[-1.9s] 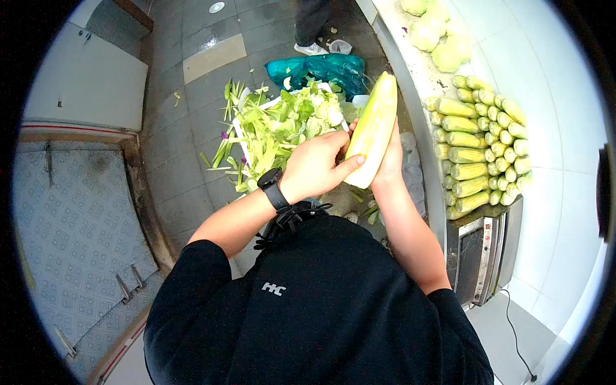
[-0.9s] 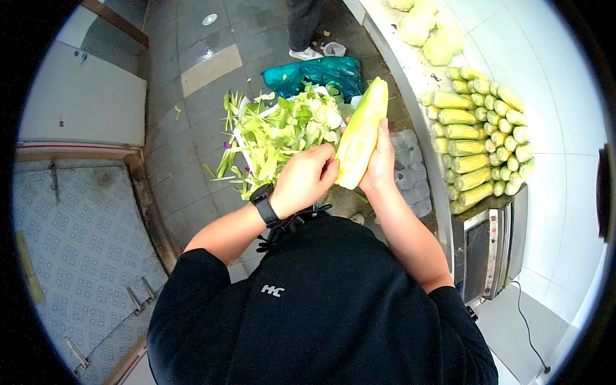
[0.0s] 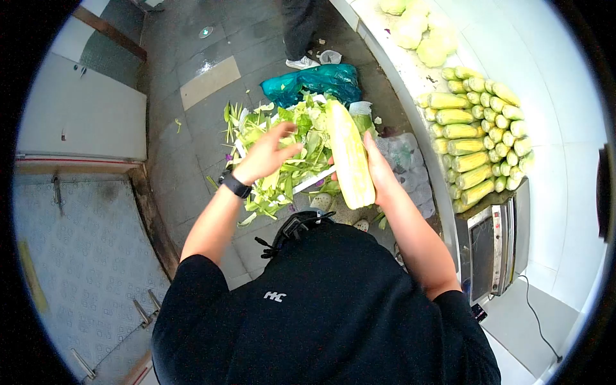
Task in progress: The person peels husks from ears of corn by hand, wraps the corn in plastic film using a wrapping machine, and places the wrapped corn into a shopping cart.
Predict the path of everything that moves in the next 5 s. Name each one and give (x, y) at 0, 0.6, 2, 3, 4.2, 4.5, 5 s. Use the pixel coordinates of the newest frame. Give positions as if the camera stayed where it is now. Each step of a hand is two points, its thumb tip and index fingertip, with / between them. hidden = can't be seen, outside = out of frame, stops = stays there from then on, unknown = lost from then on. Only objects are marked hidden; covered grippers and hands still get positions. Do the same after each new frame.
ear of corn with exposed yellow kernels: (349, 156) (450, 193) (522, 252) stops
left hand: (297, 146)/(293, 125) (433, 170)/(442, 148) (521, 234)/(525, 232) (522, 234)/(525, 232) (514, 234)/(514, 232) stops
right hand: (367, 130)/(335, 140) (451, 232)/(471, 208) (519, 270)/(527, 263) (518, 270)/(525, 263) (508, 294)/(510, 291) (506, 291)/(509, 287) (507, 287)/(507, 287)

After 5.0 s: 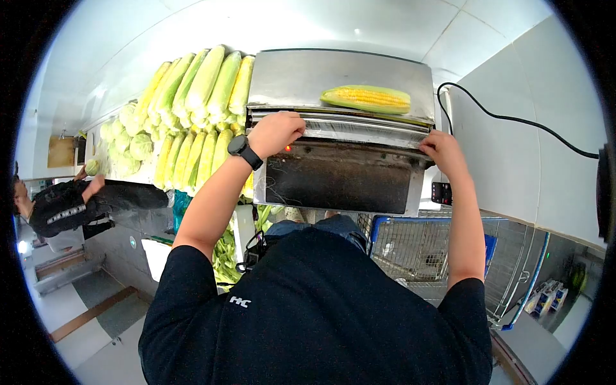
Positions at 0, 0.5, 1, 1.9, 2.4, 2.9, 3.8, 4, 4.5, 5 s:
ear of corn with exposed yellow kernels: (367, 99) (367, 99) (367, 99) (367, 99) (367, 99) (367, 99) (373, 98) (371, 100) (371, 125) (355, 184)
clear plastic film: (364, 131) (366, 129) (363, 128) (365, 125) (368, 117) (364, 76) (373, 94) (372, 97) (371, 124) (357, 173)
left hand: (300, 132)/(298, 129) (295, 121)/(294, 117) (297, 117)/(295, 113) (304, 115)/(303, 111) (287, 100)/(287, 99) (302, 46)/(302, 47) (357, 96)/(358, 77) (365, 108)/(363, 82) (362, 141)/(352, 112) (347, 201)/(341, 172)
right hand: (423, 146)/(425, 144) (435, 137)/(437, 136) (428, 146)/(425, 141) (426, 134)/(428, 129) (455, 128)/(456, 126) (437, 61)/(437, 61) (390, 97)/(393, 76) (377, 111)/(380, 83) (381, 142)/(388, 113) (368, 197)/(372, 169)

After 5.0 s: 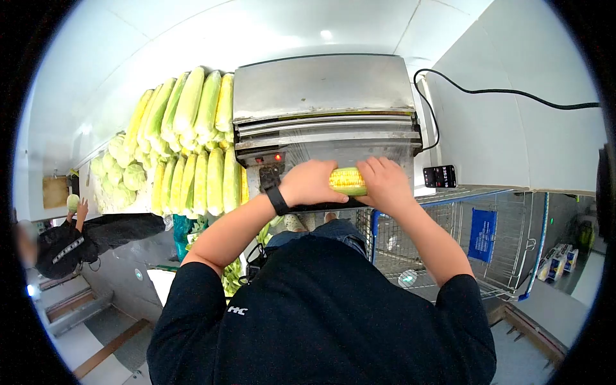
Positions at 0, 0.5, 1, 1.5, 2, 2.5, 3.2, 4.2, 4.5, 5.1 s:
ear of corn with exposed yellow kernels: (347, 181) (341, 181) (324, 220) (274, 235) (217, 276) (216, 301) (214, 302) (200, 309) (193, 288) (184, 307)
clear plastic film: (347, 169) (341, 170) (324, 221) (268, 242) (210, 284) (212, 308) (223, 299) (206, 319) (191, 295) (183, 314)
left hand: (342, 198)/(332, 171) (331, 192)/(328, 172) (292, 222)/(299, 206) (225, 225)/(210, 204) (156, 261)/(202, 278) (130, 274)/(172, 307) (221, 332)/(222, 282) (200, 330)/(195, 286) (195, 306)/(196, 270) (217, 322)/(170, 291)
right hand: (362, 191)/(361, 163) (353, 194)/(358, 172) (341, 242)/(344, 226) (264, 270)/(275, 247) (224, 300)/(238, 277) (232, 313)/(242, 290) (309, 313)/(311, 250) (305, 339)/(303, 318) (239, 336)/(228, 318) (284, 367)/(254, 345)

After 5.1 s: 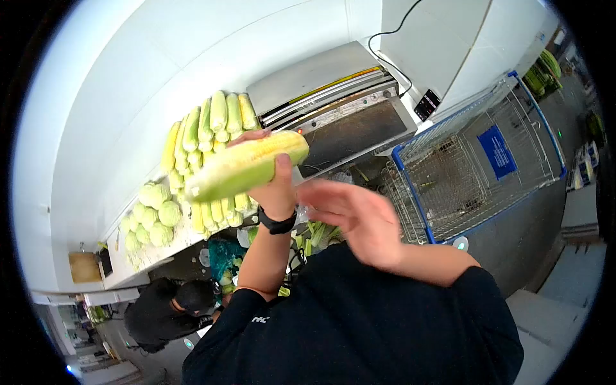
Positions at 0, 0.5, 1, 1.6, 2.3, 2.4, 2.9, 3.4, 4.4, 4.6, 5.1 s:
ear of corn with exposed yellow kernels: (248, 166) (342, 140) (424, 141) (454, 148) (449, 143) stops
clear plastic film: (248, 166) (344, 140) (423, 142) (454, 147) (449, 142) hidden hidden hidden hidden hidden hidden
wrapped ear of corn: (218, 111) (218, 111) (218, 111) (218, 111) (218, 111) (218, 111) (218, 111) (221, 109) (419, 138) (459, 164) (451, 156)
left hand: (285, 151)/(240, 134) (368, 157)/(353, 132) (430, 143)/(421, 135) (415, 188)/(417, 179) (420, 187)/(421, 175) (423, 181)/(422, 169) (206, 147)/(193, 144) (223, 117)/(207, 111) (403, 171)/(411, 139) (432, 185)/(439, 173) (428, 193)/(432, 189)
right hand: (366, 182)/(326, 174) (369, 199)/(382, 159) (420, 170)/(433, 147) (443, 148)/(456, 156) (437, 148)/(449, 152) (431, 162)/(438, 162) (431, 175)/(432, 173) (366, 172)/(366, 164) (419, 136)/(427, 134) (455, 158)/(462, 163) (449, 153)/(454, 160)

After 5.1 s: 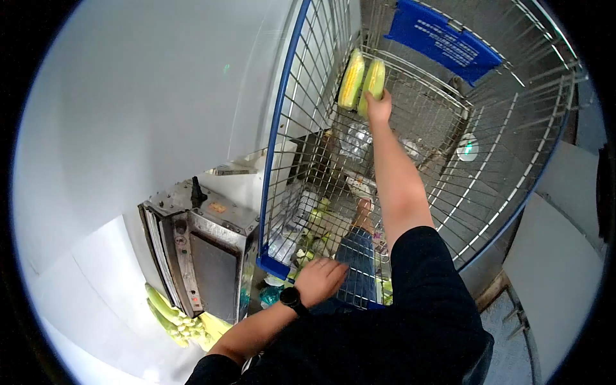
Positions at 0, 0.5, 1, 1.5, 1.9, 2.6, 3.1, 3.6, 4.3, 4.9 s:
wrapped ear of corn: (162, 301) (162, 301) (162, 301) (158, 304) (148, 330) (396, 114) (382, 87) (382, 104) stops
wrapped ear of corn: (162, 318) (162, 318) (162, 318) (162, 318) (162, 318) hidden hidden hidden (160, 320) (162, 337)
left hand: (342, 273)/(346, 263) (326, 294)/(329, 282) (166, 322)/(159, 326) (168, 314)/(168, 315) (155, 347)/(157, 336) (327, 286)/(327, 279) (336, 277)/(332, 268) (251, 315)/(244, 303) (169, 326)/(167, 329) (169, 333)/(166, 336)
right hand: (364, 91)/(381, 88) (351, 121)/(371, 111) (225, 314)/(218, 306) (200, 354)/(194, 348) (173, 354)/(169, 337) (373, 129)/(402, 122) (366, 105)/(388, 91) (317, 171)/(325, 157) (181, 348)/(179, 339) (161, 350)/(157, 331)

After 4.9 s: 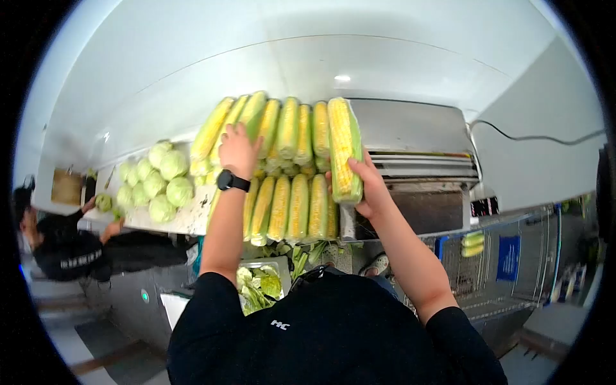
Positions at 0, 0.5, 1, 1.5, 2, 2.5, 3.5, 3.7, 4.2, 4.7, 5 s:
wrapped ear of corn: (345, 150) (480, 247) (467, 268) (470, 258) stops
wrapped green ear of corn: (250, 117) (242, 113) (473, 260) (463, 261) (465, 254) (479, 271) (472, 271) stops
wrapped ear of corn: (231, 123) (231, 123) (231, 123) (231, 123) (231, 123) (231, 123) (231, 123) (231, 123) (231, 123) (233, 125) (262, 125)
left hand: (258, 136)/(238, 125) (241, 113)/(242, 115) (479, 267)/(469, 267) (469, 266)/(461, 266) (469, 259)/(465, 252) (449, 274)/(452, 266) (448, 280)/(453, 275) (432, 274)/(437, 264) (231, 145)/(208, 134) (239, 140)/(218, 138) (266, 157)/(244, 150)
right hand: (350, 156)/(348, 139) (481, 262)/(473, 244) (467, 266)/(463, 270) (468, 257)/(466, 264) (477, 257)/(469, 256) (473, 269)/(477, 277) (451, 269)/(454, 272) (433, 273)/(431, 272) (410, 241)/(409, 236) (313, 240)/(312, 232) (301, 180)/(304, 168)

